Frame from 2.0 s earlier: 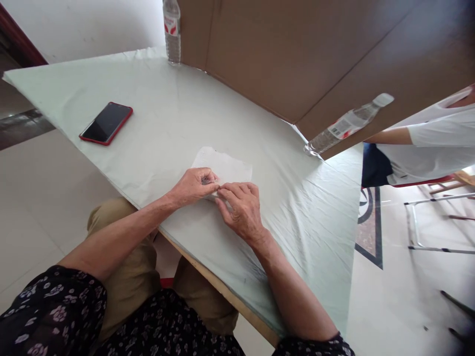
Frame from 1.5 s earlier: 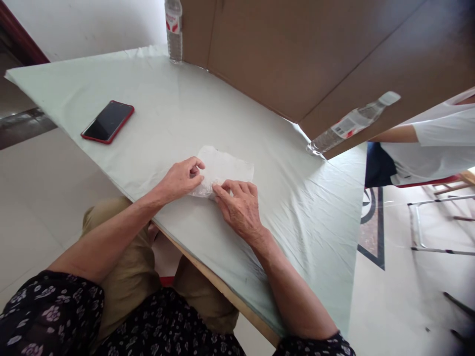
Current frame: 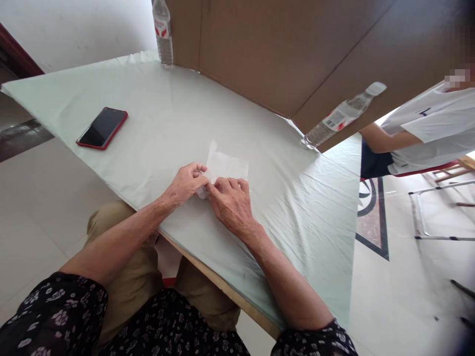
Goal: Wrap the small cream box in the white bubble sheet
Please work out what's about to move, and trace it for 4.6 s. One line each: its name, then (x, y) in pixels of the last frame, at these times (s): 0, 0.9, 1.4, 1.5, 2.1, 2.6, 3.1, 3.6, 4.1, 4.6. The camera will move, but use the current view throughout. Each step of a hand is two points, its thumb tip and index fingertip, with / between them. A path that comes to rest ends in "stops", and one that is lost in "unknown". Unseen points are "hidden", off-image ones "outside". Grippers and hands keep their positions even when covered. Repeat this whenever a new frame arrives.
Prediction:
white bubble wrap sheet: (224, 172) (229, 181) (230, 179) (230, 180) (225, 171) (223, 174) (223, 172) (221, 170) (223, 180) (215, 194)
left hand: (208, 182)/(208, 172) (210, 190)/(220, 190) (211, 189)/(220, 189) (212, 189)/(220, 189) (210, 193)/(219, 170) (213, 188)/(219, 183) (213, 187)/(223, 185) (214, 188)/(223, 185) (213, 186)/(214, 180) (213, 189)/(213, 183)
right hand: (215, 191)/(206, 183) (249, 195)/(253, 187) (234, 189)/(248, 172) (233, 188)/(247, 168) (219, 189)/(224, 168) (237, 183)/(238, 161) (239, 170)/(243, 162) (221, 165)/(226, 170) (220, 173)/(219, 176) (210, 206)/(213, 185)

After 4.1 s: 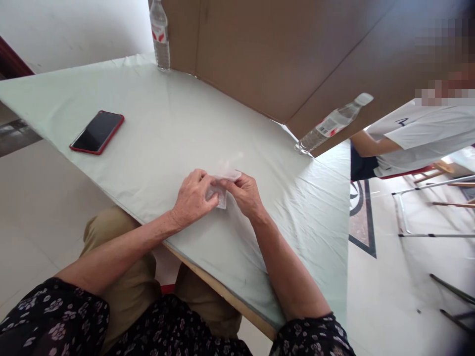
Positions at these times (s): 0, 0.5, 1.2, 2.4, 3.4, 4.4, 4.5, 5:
white bubble wrap sheet: (223, 185) (215, 199) (218, 194) (222, 189) (222, 193) (217, 197) (221, 198) (222, 195)
left hand: (212, 191)/(213, 185) (212, 194)/(212, 188) (215, 200)/(220, 187) (216, 202)/(220, 194) (217, 206)/(217, 199) (217, 203)/(219, 183) (218, 204)/(223, 186) (221, 205)/(226, 188)
right hand: (220, 178)/(219, 181) (210, 212)/(213, 191) (224, 194)/(218, 193) (233, 189)/(228, 181) (225, 196)/(219, 199) (225, 200)/(221, 195) (218, 216)/(220, 192) (222, 201)/(226, 182)

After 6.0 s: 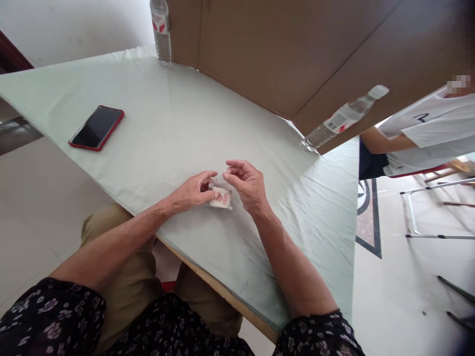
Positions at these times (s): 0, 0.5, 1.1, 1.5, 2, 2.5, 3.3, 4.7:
small cream box: (220, 199) (217, 196) (220, 194) (220, 191) (219, 189) (219, 189) (217, 190) (216, 200)
left hand: (221, 195)/(219, 175) (220, 188)/(220, 186) (219, 188)/(220, 180) (214, 183)/(213, 169) (213, 201)/(217, 167) (212, 200)/(217, 166) (214, 199)/(218, 171) (213, 176)/(221, 172)
right hand: (224, 174)/(226, 164) (224, 190)/(218, 188) (215, 207)/(225, 172) (219, 203)/(228, 173) (217, 202)/(229, 167) (220, 198)/(227, 174) (225, 189)/(221, 188) (213, 182)/(227, 181)

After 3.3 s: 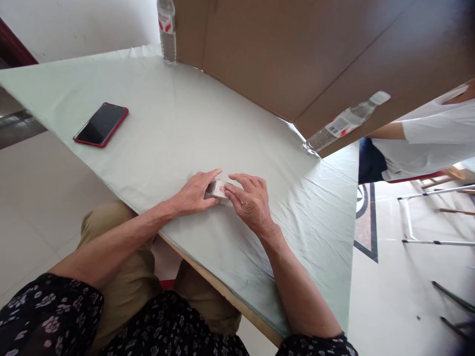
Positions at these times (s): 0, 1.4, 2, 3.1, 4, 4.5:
white bubble wrap sheet: (218, 190) (221, 187) (226, 184) (218, 186) stops
small cream box: (220, 190) (218, 200) (218, 200) (218, 200) (272, 180) (275, 192)
left hand: (216, 198)/(221, 171) (217, 176)/(223, 173) (217, 187)/(210, 182) (206, 188)/(218, 171) (207, 206)/(213, 174) (206, 207)/(214, 172)
right hand: (227, 189)/(223, 188) (215, 182)/(229, 181) (240, 172)/(242, 178) (240, 204)/(232, 201) (269, 184)/(273, 170) (226, 205)/(230, 182)

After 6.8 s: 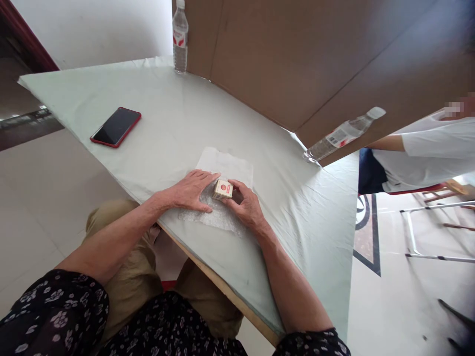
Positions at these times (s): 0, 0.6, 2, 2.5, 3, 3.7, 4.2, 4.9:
white bubble wrap sheet: (220, 188) (220, 188) (220, 186) (222, 187) (222, 187) (225, 175) (227, 177) (227, 181)
left hand: (210, 210)/(222, 175) (210, 210)/(221, 176) (212, 192)/(211, 188) (213, 215)/(211, 201) (213, 220)/(218, 201) (222, 187)/(217, 190) stops
right hand: (224, 198)/(225, 180) (222, 198)/(224, 182) (227, 220)/(227, 221) (229, 217)/(228, 219) (234, 208)/(230, 213) (234, 192)/(235, 196) (234, 192)/(236, 196) (246, 187)/(243, 185)

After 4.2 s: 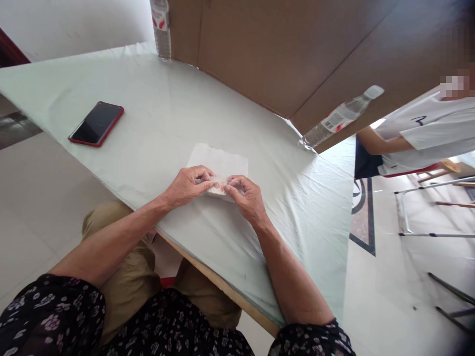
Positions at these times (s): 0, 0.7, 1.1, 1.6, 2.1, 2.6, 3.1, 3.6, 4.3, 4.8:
white bubble wrap sheet: (218, 171) (219, 175) (219, 172) (215, 173) (218, 170) (226, 172) (229, 179) (229, 178) (219, 171) (220, 173)
left hand: (217, 183)/(208, 187) (215, 184)/(211, 184) (208, 183)/(207, 178) (194, 179)/(186, 165) (200, 179)/(195, 179) (203, 184)/(213, 181) (213, 190)/(220, 186) (216, 192)/(222, 189) (220, 190)/(219, 176) (217, 192)/(221, 183)
right hand: (226, 186)/(229, 190) (239, 180)/(236, 179) (217, 194)/(212, 190) (214, 192)/(209, 185) (213, 192)/(209, 185) (214, 196)/(212, 188) (248, 188)/(252, 185) (236, 186)/(249, 165) (229, 197)/(223, 169) (223, 169)/(231, 160)

